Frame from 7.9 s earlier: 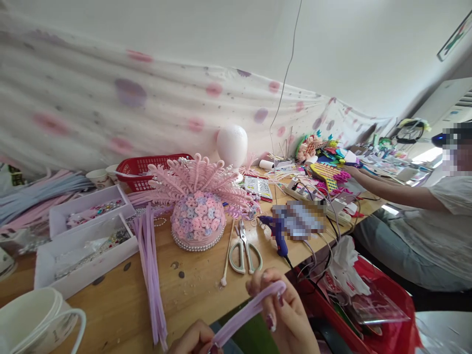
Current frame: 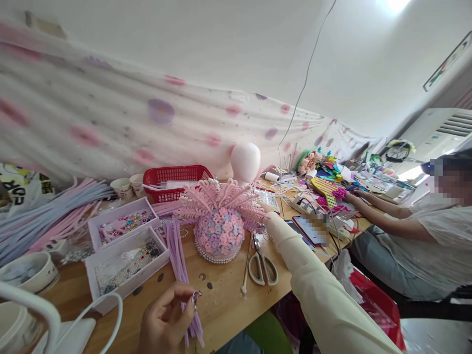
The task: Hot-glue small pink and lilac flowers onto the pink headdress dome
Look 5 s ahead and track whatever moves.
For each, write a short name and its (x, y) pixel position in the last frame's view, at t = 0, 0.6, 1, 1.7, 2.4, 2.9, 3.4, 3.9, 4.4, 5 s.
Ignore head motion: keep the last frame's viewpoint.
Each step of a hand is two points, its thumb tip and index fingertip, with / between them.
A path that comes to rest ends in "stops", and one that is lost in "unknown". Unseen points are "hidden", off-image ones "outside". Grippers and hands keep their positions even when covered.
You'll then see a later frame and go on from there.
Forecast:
lilac pipe cleaner: hidden hidden hidden (258, 269) (241, 281) (249, 267) (252, 258) (242, 271) (263, 246) (229, 274)
blue pen: hidden (262, 180) (298, 156) (252, 272) (236, 281) (244, 265) (248, 257) (237, 272) (205, 267) (217, 304)
left hand: (194, 298)/(192, 300) (209, 296)/(202, 302) unknown

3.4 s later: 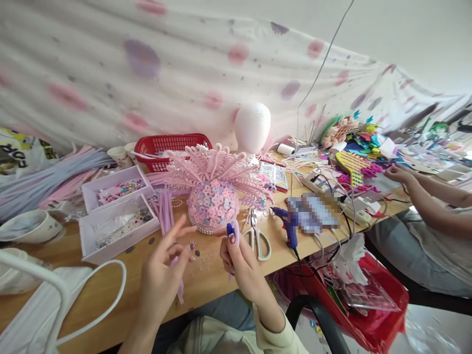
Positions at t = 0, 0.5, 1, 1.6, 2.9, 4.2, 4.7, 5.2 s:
lilac pipe cleaner: (235, 234) (225, 245) (249, 223) (207, 248) (187, 249) (180, 267) (199, 252) (206, 258)
blue pen: (231, 233) (219, 246) (186, 237) (193, 273) (182, 239) (181, 264) (195, 248) (204, 253)
left hand: (194, 242)/(194, 237) (196, 240)/(199, 236) (170, 233)/(165, 239) (190, 269)/(202, 265) (181, 248)/(176, 246) (178, 276)/(167, 271) (193, 251)/(201, 239) (204, 260)/(207, 253)
right hand: (229, 236)/(219, 247) (220, 239)/(206, 225) (237, 225)/(227, 225) (194, 261)/(209, 258) (194, 251)/(198, 261) (197, 245)/(207, 262) (198, 265)/(206, 285) (208, 247)/(211, 248)

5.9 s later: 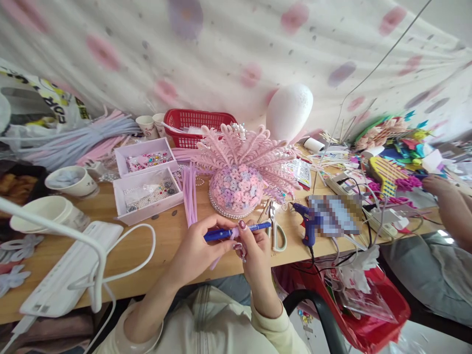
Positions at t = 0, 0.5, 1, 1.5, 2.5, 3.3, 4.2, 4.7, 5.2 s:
lilac pipe cleaner: (235, 234) (236, 237) (234, 237) (222, 224) (225, 245) (232, 229) (229, 237) stops
blue pen: (237, 232) (234, 235) (232, 235) (218, 224) (226, 246) (226, 229) (226, 237) (228, 236) (226, 233)
left hand: (235, 239)/(235, 230) (234, 236)/(233, 234) (234, 238)/(230, 235) (222, 225)/(215, 225) (216, 234)/(208, 240) (233, 236)/(224, 229) (230, 245)/(226, 235) (233, 244)/(237, 233) (233, 236)/(238, 233)
right hand: (241, 223)/(240, 241) (245, 224)/(245, 243) (244, 221)/(241, 244) (231, 243)/(226, 255) (236, 241)/(259, 261) (237, 231)/(232, 254) (238, 240)/(221, 266) (235, 242)/(217, 271) (238, 243)/(224, 266)

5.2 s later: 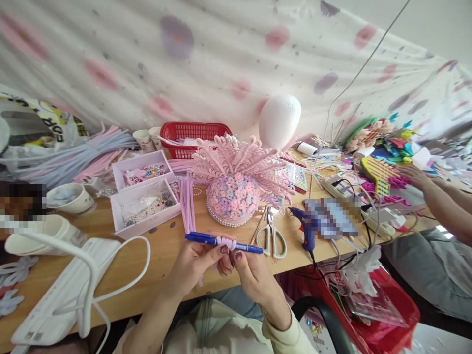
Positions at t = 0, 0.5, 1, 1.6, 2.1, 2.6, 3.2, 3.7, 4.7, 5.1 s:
lilac pipe cleaner: (226, 243) (226, 240) (224, 243) (228, 240) (246, 234) (240, 250) (234, 265) (230, 268) (228, 252) (232, 251)
blue pen: (223, 243) (226, 240) (221, 241) (224, 241) (201, 244) (210, 223) stops
left hand: (230, 246)/(237, 242) (224, 241)/(222, 239) (210, 244)/(206, 233) (212, 244)/(210, 240) (181, 247)/(183, 242) (215, 260)/(221, 239) (235, 280)/(236, 260) (230, 278)/(229, 269) (234, 254)/(225, 255) (240, 252)/(230, 258)
right hand: (236, 252)/(224, 277) (231, 239)/(215, 239) (221, 244)/(218, 237) (217, 243)/(221, 237) (235, 238)/(236, 233) (233, 261)/(230, 253) (237, 275)/(224, 269) (236, 277)/(225, 270) (233, 266)/(232, 263) (236, 257)/(238, 259)

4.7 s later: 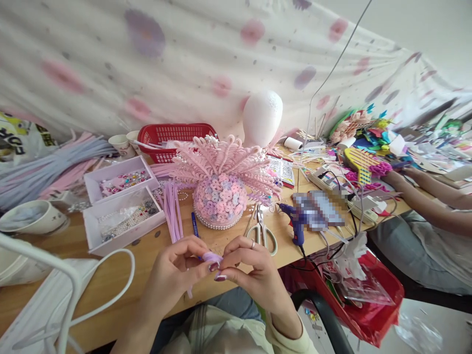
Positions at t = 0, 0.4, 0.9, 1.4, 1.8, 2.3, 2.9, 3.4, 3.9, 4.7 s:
lilac pipe cleaner: (211, 260) (217, 258) (223, 251) (223, 253) (224, 256) (222, 259) (221, 258) (210, 249) (213, 266) (200, 260)
left hand: (218, 261)/(209, 263) (224, 258)/(215, 265) (220, 255)/(224, 256) (221, 247)/(221, 249) (222, 253)/(225, 253) (222, 254)/(221, 255) (224, 250)/(223, 256) (210, 241)/(211, 253) (212, 260)/(210, 266) (197, 250)/(195, 259)
right hand: (216, 275)/(216, 272) (221, 264)/(224, 265) (229, 258)/(231, 262) (224, 262)/(228, 259) (225, 259)/(233, 260) (219, 259)/(226, 261) (229, 249)/(226, 262) (215, 245)/(217, 267) (213, 256)/(226, 269) (215, 247)/(223, 271)

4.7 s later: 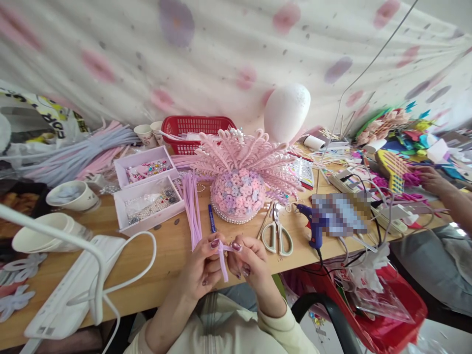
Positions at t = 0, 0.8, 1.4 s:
lilac pipe cleaner: (222, 251) (231, 247) (233, 241)
left hand: (221, 241)/(215, 249) (233, 239)/(223, 252) (238, 235)/(225, 245)
right hand: (237, 240)/(243, 264) (345, 237)/(341, 225) (328, 228)/(353, 214)

